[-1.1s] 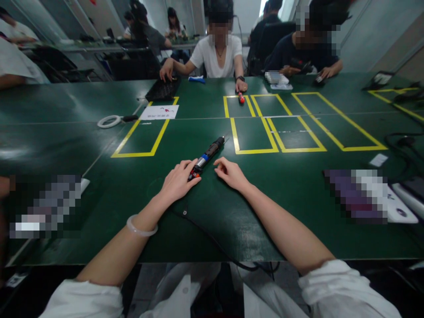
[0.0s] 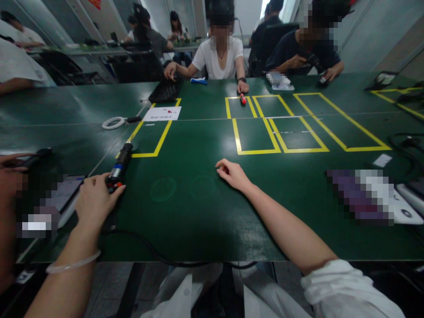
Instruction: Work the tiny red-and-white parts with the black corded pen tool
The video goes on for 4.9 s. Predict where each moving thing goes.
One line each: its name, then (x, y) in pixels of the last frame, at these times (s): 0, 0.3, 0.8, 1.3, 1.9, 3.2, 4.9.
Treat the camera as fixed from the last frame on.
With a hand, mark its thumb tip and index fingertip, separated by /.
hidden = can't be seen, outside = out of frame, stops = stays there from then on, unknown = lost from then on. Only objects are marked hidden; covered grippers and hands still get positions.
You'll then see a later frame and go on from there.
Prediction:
tiny orange-red part: (119, 185) (117, 183) (198, 160) (214, 166) stops
left hand: (123, 183)/(110, 175) (121, 181)/(112, 185) (200, 164)/(201, 158) (216, 169)/(214, 163) (215, 169)/(214, 167) (215, 170)/(213, 166) (136, 183)/(123, 180)

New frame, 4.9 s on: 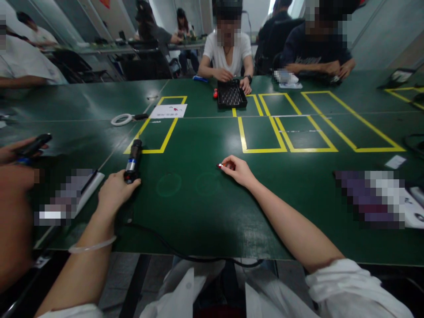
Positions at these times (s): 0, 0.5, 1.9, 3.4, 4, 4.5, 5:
black corded pen tool with blue band: (133, 162) (194, 152) (225, 153) (169, 163) (139, 169) (110, 175) (110, 175)
tiny orange-red part: (219, 166) (218, 167) (218, 170) (163, 183) (136, 189) (108, 195) (107, 195)
left hand: (143, 178)/(131, 174) (194, 173)/(189, 160) (222, 173)/(220, 157) (166, 183)/(159, 168) unknown

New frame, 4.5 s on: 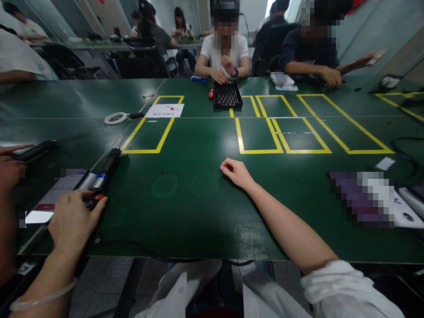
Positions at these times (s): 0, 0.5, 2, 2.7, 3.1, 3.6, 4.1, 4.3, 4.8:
tiny orange-red part: (100, 197) (99, 196) hidden (217, 163) stops
left hand: (107, 200)/(97, 186) (108, 198)/(100, 192) (220, 162)/(222, 155) (220, 168)/(218, 163) (218, 168)/(217, 163) (214, 162)/(212, 156) (150, 164)/(143, 153) (118, 183)/(102, 173) (110, 194)/(95, 191)

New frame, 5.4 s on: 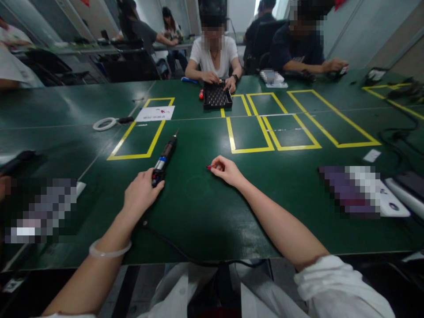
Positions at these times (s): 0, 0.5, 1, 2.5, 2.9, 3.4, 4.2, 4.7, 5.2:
black corded pen tool with blue band: (164, 160) (215, 153) (216, 154) (180, 165) (111, 179) (97, 182) stops
tiny orange-red part: (208, 168) (210, 170) hidden (172, 183) (107, 201) (94, 205) (172, 173) (185, 170) (198, 167)
left hand: (164, 180)/(155, 170) (208, 173)/(207, 159) (208, 174)/(208, 160) (173, 185)/(171, 168) (112, 200)/(101, 188) (98, 205)/(91, 197) (173, 177)/(173, 175) (213, 167)/(210, 166) (212, 166)/(211, 167)

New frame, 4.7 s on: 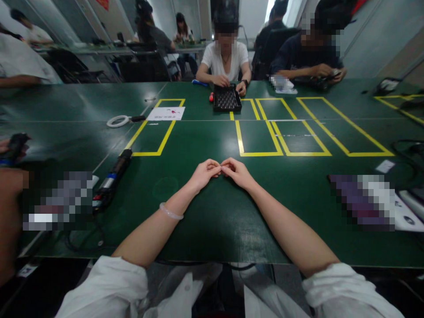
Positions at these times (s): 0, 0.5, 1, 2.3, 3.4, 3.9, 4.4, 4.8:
black corded pen tool with blue band: (112, 176) (112, 176) (112, 176) (112, 176) (112, 176) (112, 176) (125, 172) (133, 169)
tiny orange-red part: (196, 169) (208, 167) (219, 165) stops
left hand: (223, 168)/(220, 167) (222, 168)/(221, 168) (221, 168)/(220, 165) (221, 168)/(217, 165) (220, 169)/(219, 160) (158, 177)/(155, 165) unknown

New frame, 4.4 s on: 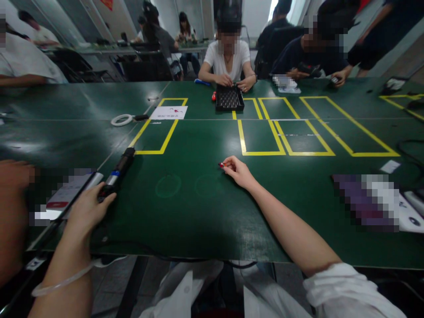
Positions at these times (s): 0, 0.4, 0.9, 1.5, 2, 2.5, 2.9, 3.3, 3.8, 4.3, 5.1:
black corded pen tool with blue band: (128, 169) (136, 167) (209, 152) (226, 156) (225, 156) (226, 155) (227, 155) (227, 155) (206, 158) (154, 161) (138, 162)
tiny orange-red part: (221, 164) (220, 165) (221, 168) (219, 173) (219, 173) (218, 173) (218, 173) (208, 174) (197, 175) (146, 179) (128, 179)
right hand: (223, 168)/(224, 165) (224, 169)/(224, 166) (224, 171)/(223, 169) (220, 175)/(219, 174) (220, 175)/(216, 174) (220, 175)/(216, 174) (219, 174)/(221, 174) (220, 173)/(225, 177) (224, 174)/(221, 174) stops

